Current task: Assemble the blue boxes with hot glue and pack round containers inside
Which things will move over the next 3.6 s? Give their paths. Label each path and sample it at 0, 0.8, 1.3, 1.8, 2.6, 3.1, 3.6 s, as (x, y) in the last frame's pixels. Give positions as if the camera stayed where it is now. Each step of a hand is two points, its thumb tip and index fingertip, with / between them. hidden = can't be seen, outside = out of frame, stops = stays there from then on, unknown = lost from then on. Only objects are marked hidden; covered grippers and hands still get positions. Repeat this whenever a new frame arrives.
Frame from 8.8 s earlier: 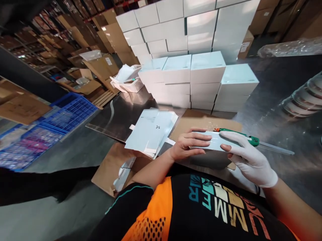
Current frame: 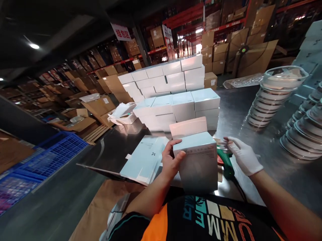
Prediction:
light blue box: (196, 159) (198, 161) (203, 170) (187, 145) (254, 132) (225, 136) (206, 152)
round clear container: hidden hidden outside outside outside outside (208, 140)
round clear container: hidden hidden outside outside outside (313, 115) (230, 142)
left hand: (184, 152)/(180, 142) (192, 161)/(195, 153) (190, 161)/(193, 142) (182, 154)/(165, 143) (236, 147)/(235, 137) (209, 153)/(198, 136) (197, 174)/(187, 158)
right hand: (226, 139)/(221, 140) (214, 158)/(207, 153) (225, 149)/(227, 122) outside unknown

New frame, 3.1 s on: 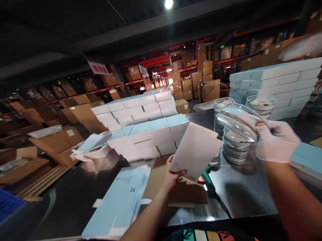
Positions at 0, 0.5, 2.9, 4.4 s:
light blue box: (195, 151) (185, 170) (177, 180) (172, 184)
green hot glue gun: (207, 179) (207, 179) hidden (190, 167)
round clear container: (238, 118) (183, 158) hidden hidden
round clear container: (235, 129) (193, 156) (206, 150) (206, 150)
left hand: (185, 171)/(175, 156) (180, 197)/(168, 182) (173, 180)/(166, 173) (168, 190)/(170, 179)
right hand: (257, 119)/(255, 120) (191, 167)/(187, 147) unknown

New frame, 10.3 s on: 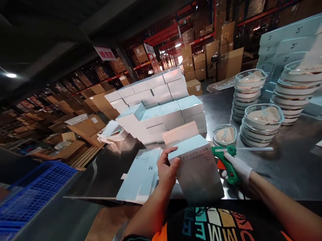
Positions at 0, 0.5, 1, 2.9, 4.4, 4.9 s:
light blue box: (195, 167) (207, 169) (204, 169) (191, 170) (193, 163) (194, 163)
green hot glue gun: (226, 158) (237, 179) (237, 179) (237, 179) hidden hidden
round clear container: (224, 136) (224, 136) (224, 136) (192, 171) hidden hidden
right hand: (222, 150)/(222, 162) (217, 145)/(206, 137) (217, 162)/(210, 157) (207, 172)/(199, 158) unknown

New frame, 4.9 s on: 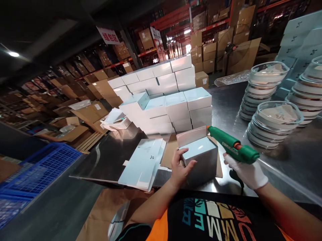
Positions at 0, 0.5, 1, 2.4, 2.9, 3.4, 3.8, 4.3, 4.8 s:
light blue box: (198, 157) (194, 158) (195, 161) (183, 109) (155, 100) stops
light blue box: (142, 163) (142, 163) (142, 163) (142, 163) (142, 163) (147, 162) (147, 154) (202, 151) (208, 154)
left hand: (195, 160)/(188, 150) (185, 156)/(181, 148) (185, 162)/(179, 150) (170, 118)/(169, 119) (143, 100)/(146, 102) (141, 157)/(132, 153) (139, 144)/(135, 147) (191, 160)/(189, 137) (194, 161)/(185, 145)

